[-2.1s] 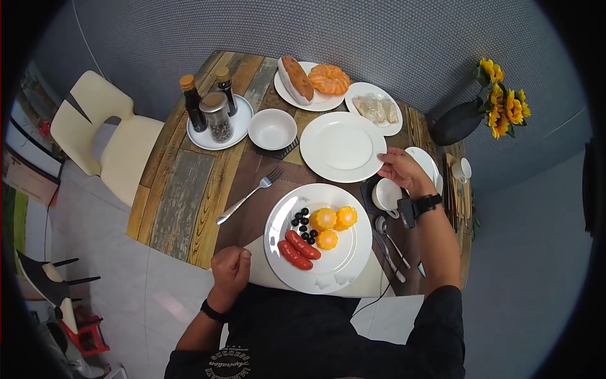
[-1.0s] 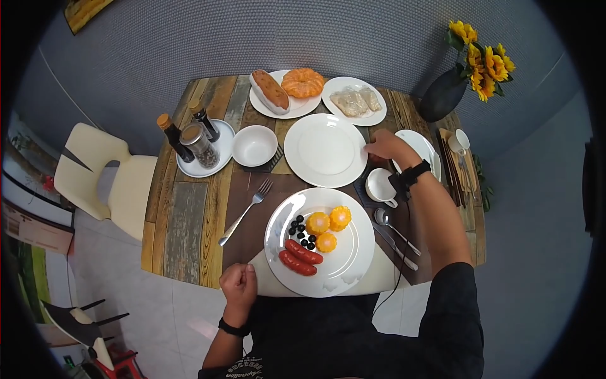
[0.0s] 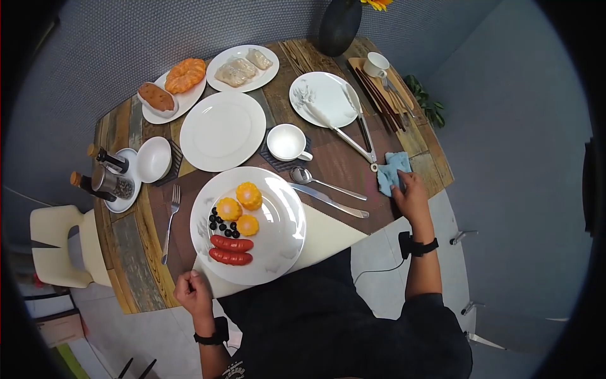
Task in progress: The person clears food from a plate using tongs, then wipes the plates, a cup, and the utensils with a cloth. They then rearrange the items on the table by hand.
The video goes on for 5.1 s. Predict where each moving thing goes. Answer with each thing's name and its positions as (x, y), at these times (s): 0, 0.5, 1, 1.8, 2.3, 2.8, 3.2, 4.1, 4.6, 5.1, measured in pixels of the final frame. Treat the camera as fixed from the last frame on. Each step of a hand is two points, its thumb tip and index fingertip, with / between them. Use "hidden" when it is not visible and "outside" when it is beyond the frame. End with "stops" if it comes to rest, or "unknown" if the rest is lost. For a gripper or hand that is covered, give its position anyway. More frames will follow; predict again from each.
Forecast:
light blue cloth: (393, 172) (369, 182) stops
white-tipped metal tongs: (348, 128) (348, 128) (351, 119) (365, 96) (355, 96) (252, 69) (246, 70) (290, 70) (268, 79) (276, 54)
pale flat piece of food: (232, 73) (232, 73) (232, 73) (232, 73) (232, 73) (232, 73) (232, 73) (232, 73) (230, 74) (230, 41)
right hand: (398, 185)/(403, 170) (379, 155)/(387, 140) (353, 151)/(371, 131) (357, 124)/(370, 105) (352, 129)/(349, 115) (253, 79)/(245, 94) (244, 82)/(236, 97) (295, 80)/(302, 80) (269, 90)/(276, 85) (279, 69)/(285, 62)

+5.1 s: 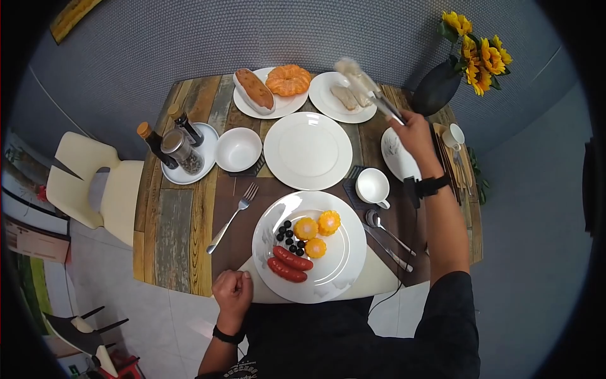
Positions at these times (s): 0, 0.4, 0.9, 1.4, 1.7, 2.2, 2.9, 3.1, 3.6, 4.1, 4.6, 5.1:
white-tipped metal tongs: (375, 96) (406, 95) (370, 110) (356, 113) (357, 114) (379, 122) (371, 232) (370, 233) (372, 229) (347, 157) (325, 147) (379, 221)
pale flat piece of food: (348, 69) (383, 64) (345, 91) (329, 94) (333, 99) stops
corn cob piece: (329, 221) (329, 221) (329, 221) (329, 221) (329, 221) (329, 221) (329, 221) (329, 219) (334, 212) (310, 143) (292, 135) (292, 135)
left hand: (245, 273)/(243, 281) (245, 272)/(243, 281) (246, 272)/(243, 281) (246, 273)/(243, 281) (246, 273)/(243, 281) (245, 273)/(243, 281) (223, 271)/(223, 275) stops
right hand: (389, 119)/(394, 113) (417, 120)/(418, 118) (386, 128)/(391, 127) (370, 131)/(374, 128) (370, 135)/(377, 131) (396, 152)/(400, 141) (398, 255)/(401, 235) (395, 254)/(398, 237) (395, 250)/(398, 238) (372, 175)/(376, 163) (348, 164)/(355, 155) (403, 243)/(405, 223)

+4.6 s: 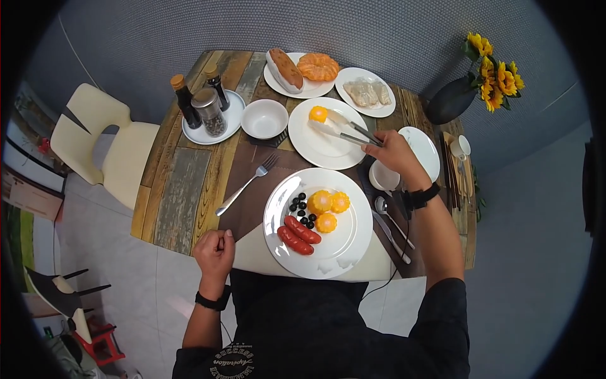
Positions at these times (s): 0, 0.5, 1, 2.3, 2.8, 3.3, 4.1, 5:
white-tipped metal tongs: (348, 131) (390, 204) (375, 212) (383, 140) (360, 216) (363, 216) (377, 136) (376, 214)
corn cob piece: (340, 202) (340, 202) (341, 202) (334, 117) stops
corn cob piece: (321, 201) (321, 201) (321, 201) (321, 201) (321, 201) (325, 196) (353, 120) (348, 124)
right hand: (368, 148)/(374, 142) (411, 227)/(413, 210) (399, 233)/(401, 216) (400, 169)/(401, 159) (384, 242)/(388, 219) (383, 238)/(387, 223) (395, 154)/(399, 152) (401, 238)/(402, 220)

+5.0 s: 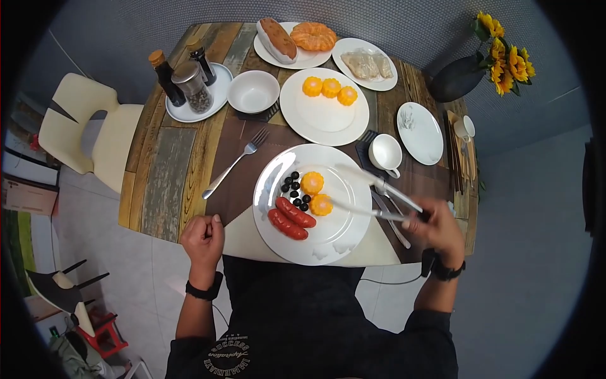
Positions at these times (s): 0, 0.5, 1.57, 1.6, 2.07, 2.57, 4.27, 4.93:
white-tipped metal tongs: (376, 197) (365, 219) (358, 96) (358, 96) (374, 124) (354, 194) (384, 107) (356, 231)
corn cob piece: (321, 205) (321, 204) (326, 77) stops
corn cob piece: (312, 183) (312, 183) (312, 183) (312, 183) (312, 183) (312, 180) (343, 84) (343, 84)
right hand: (404, 225)/(404, 204) (388, 241)/(391, 222) (379, 117)/(382, 116) (378, 117)/(382, 116) (398, 159)/(398, 146) (379, 218)/(381, 201) (401, 139)/(403, 132) (380, 254)/(383, 236)

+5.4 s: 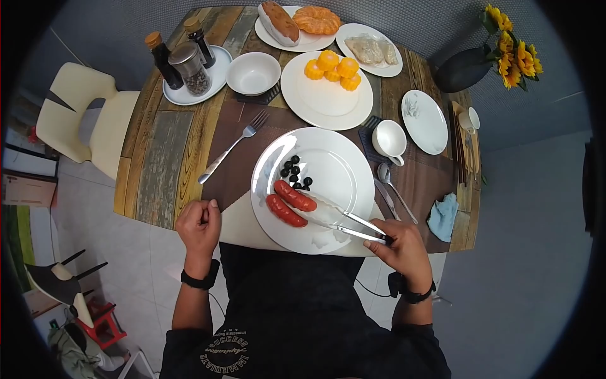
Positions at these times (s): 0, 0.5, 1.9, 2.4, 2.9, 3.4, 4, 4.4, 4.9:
white-tipped metal tongs: (343, 219) (338, 217) (339, 122) (336, 226) (333, 230) (391, 156) (392, 109) (401, 98) (385, 101)
red sausage: (294, 196) (292, 194) (309, 90) stops
red sausage: (285, 212) (285, 212) (285, 212) (285, 212) (287, 209) (355, 125) (350, 105) (352, 98) (352, 99)
right hand: (367, 244)/(372, 225) (363, 240)/(368, 223) (356, 152)/(369, 144) (363, 252)/(367, 229) (359, 251)/(363, 233) (414, 188)/(417, 173) (429, 125)/(427, 109) (436, 114)/(431, 94) (420, 113)/(415, 93)

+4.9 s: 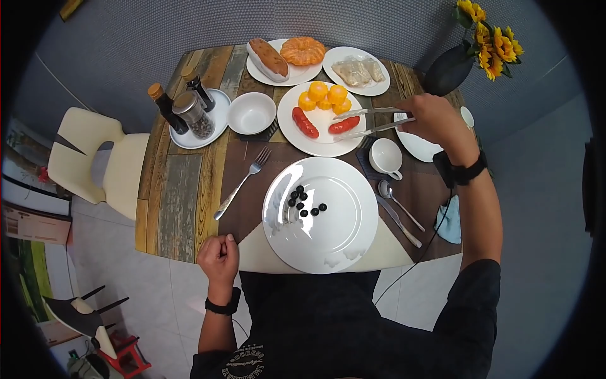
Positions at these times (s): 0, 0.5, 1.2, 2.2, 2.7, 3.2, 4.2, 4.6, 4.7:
white-tipped metal tongs: (373, 122) (379, 125) (358, 221) (385, 175) (391, 137) (381, 150) (333, 217) stops
right hand: (407, 128)/(400, 109) (415, 131)/(406, 112) (379, 247)/(383, 218) (403, 204)/(411, 192) (408, 157)/(415, 151) (404, 172)/(414, 163) (358, 243)/(362, 218) (352, 236)/(356, 221) (352, 237)/(355, 222)

